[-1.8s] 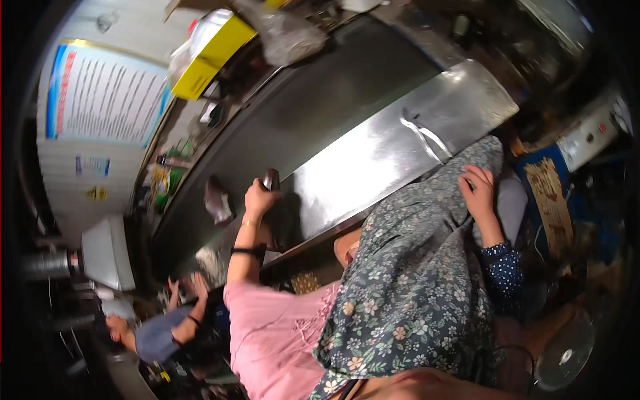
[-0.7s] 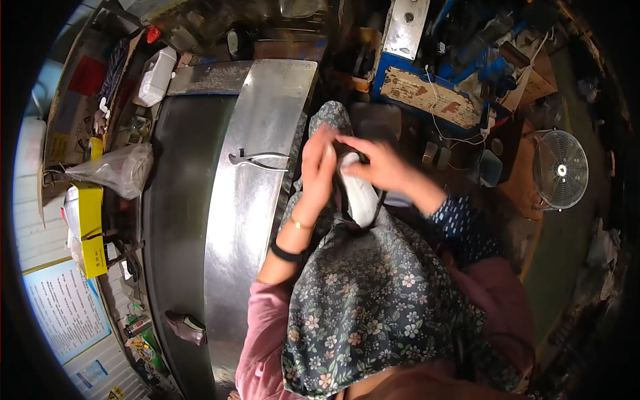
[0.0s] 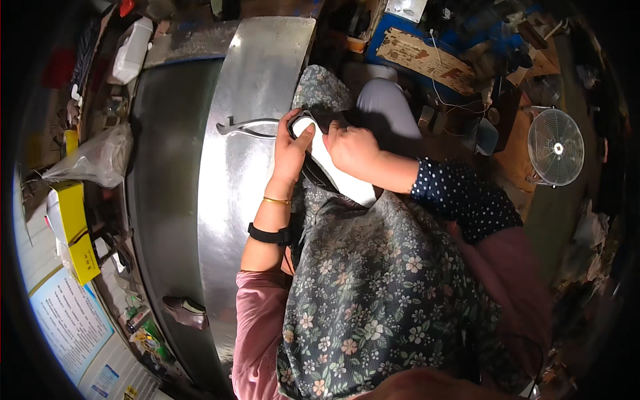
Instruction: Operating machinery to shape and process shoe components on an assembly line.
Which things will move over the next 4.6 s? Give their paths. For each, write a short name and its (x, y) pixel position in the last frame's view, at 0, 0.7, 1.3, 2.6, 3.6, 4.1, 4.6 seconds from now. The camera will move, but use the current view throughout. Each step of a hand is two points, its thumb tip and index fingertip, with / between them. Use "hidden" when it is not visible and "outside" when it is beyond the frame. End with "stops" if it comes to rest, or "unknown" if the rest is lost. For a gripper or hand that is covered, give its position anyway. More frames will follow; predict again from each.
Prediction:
brown leather shoe on a last with white insole: (333, 165) (317, 164) (313, 148) (555, 11) hidden hidden hidden
brown leather shoe on a last with white insole: (185, 311) (185, 311) (185, 311) hidden (184, 298) (178, 277) (177, 222)
left hand: (314, 127)/(302, 113) (294, 133)/(291, 144) (266, 136)/(289, 121) (335, 164)/(334, 155) (198, 293)/(195, 310) (180, 277)/(164, 285) (200, 239)/(190, 231)
right hand: (328, 141)/(339, 132) (323, 154)/(333, 128) (326, 119)/(316, 114) (524, 16)/(534, 2) (508, 3)/outside (438, 127)/(433, 120) (342, 90)/(333, 81)

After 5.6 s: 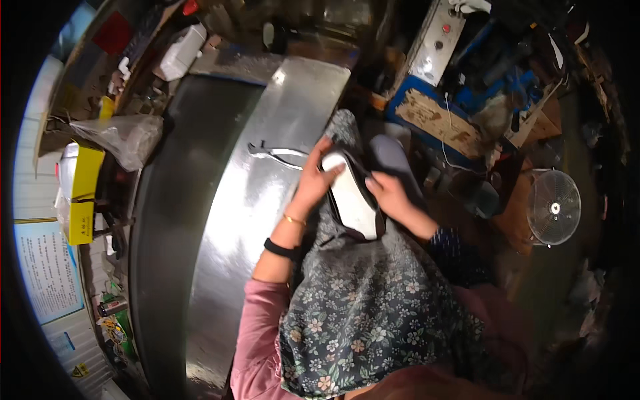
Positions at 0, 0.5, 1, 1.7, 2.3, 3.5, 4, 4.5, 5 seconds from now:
brown leather shoe on a last with white insole: (555, 54) (555, 54) (555, 54) (555, 54) (555, 54) (348, 208) (337, 77) (329, 24) (329, 24)
brown leather shoe on a last with white insole: (351, 195) (349, 202) (335, 192) (323, 190) (276, 182) (258, 203) (256, 196) (307, 160) (559, 75)
left hand: (341, 165)/(329, 140) (338, 165)/(328, 150) (306, 161)/(319, 162) (305, 191)/(303, 203) (274, 209)/(268, 194) (322, 180)/(325, 172) (266, 201)/(234, 190) (283, 179)/(277, 158) (317, 211)/(311, 192)
right hand: (362, 178)/(361, 167) (346, 181)/(356, 173) (345, 188)/(352, 168) (329, 186)/(339, 169) (364, 144)/(357, 126) (377, 194)/(359, 163) (356, 84)/(360, 70) (322, 191)/(320, 145) (541, 91)/(557, 76)

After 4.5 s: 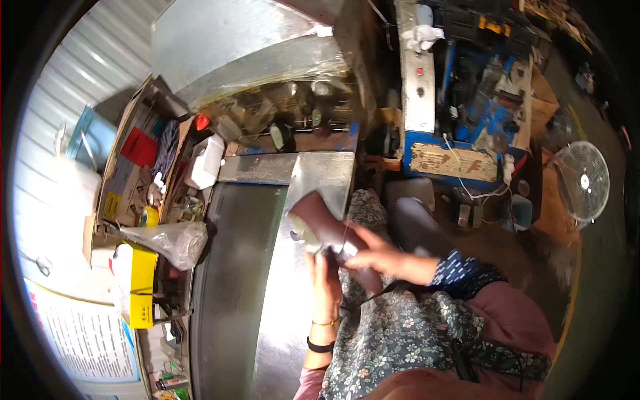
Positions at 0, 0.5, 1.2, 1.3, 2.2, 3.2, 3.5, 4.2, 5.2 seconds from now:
brown leather shoe on a last with white insole: (333, 240) (511, 59) (501, 55) (501, 55) (492, 33) (492, 34) (493, 31) (491, 32) (497, 60)
left hand: (319, 259)/(311, 243) (357, 279)/(348, 265) (357, 273)/(356, 266) (357, 272)/(357, 266) (343, 268)/(343, 265) (342, 266)/(343, 264) (342, 266)/(342, 264) (343, 267)/(344, 264) (353, 253)/(358, 244)
right hand: (352, 261)/(342, 225) (507, 86)/(514, 60) (494, 82)/(498, 57) (494, 82)/(498, 57) (487, 49)/(492, 31) (489, 46)/(493, 29) (491, 41)/(503, 26) (492, 41)/(502, 33) (505, 97)/(514, 68)

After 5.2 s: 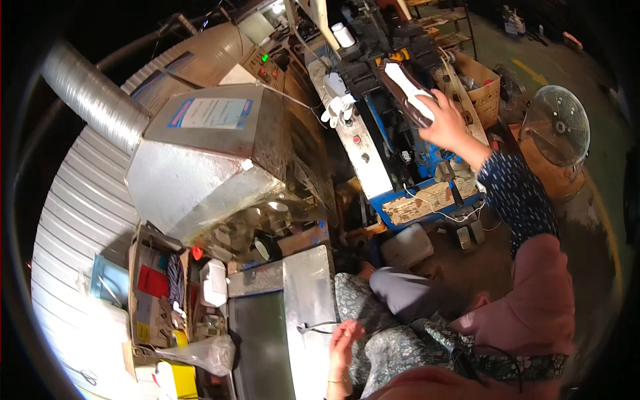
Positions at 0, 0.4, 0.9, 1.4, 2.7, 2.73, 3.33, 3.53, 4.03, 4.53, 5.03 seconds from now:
brown leather shoe on a last with white insole: (408, 92) (349, 311) (365, 315) (279, 232) stops
left hand: (347, 330)/(351, 321) (312, 305)/(331, 287) (321, 346)/(312, 342) (400, 331)/(399, 321) (406, 321)/(403, 316) stops
right hand: (424, 130)/(418, 96) (382, 330)/(360, 283) (363, 295)/(355, 291) (334, 329)/(326, 324) (449, 187)/(451, 193) (448, 187)/(451, 193) (448, 186)/(450, 187) stops

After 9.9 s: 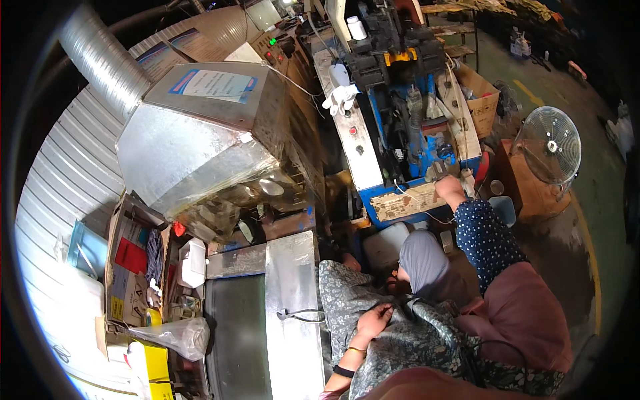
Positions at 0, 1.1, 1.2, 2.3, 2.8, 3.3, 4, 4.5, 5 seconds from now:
left hand: (392, 310)/(389, 306) (391, 310)/(388, 306) (391, 310)/(388, 306) (392, 310)/(388, 306) (392, 310)/(388, 306) (393, 310)/(389, 306) (392, 311)/(389, 306) (392, 311)/(389, 307) (324, 338)/(323, 332)
right hand: (441, 182)/(443, 184) (439, 182)/(442, 185) (439, 182)/(442, 185) (440, 182)/(443, 184) (440, 183)/(443, 184) (440, 181)/(443, 183) (439, 182)/(442, 183) (440, 182)/(443, 184) (447, 169)/(453, 168)

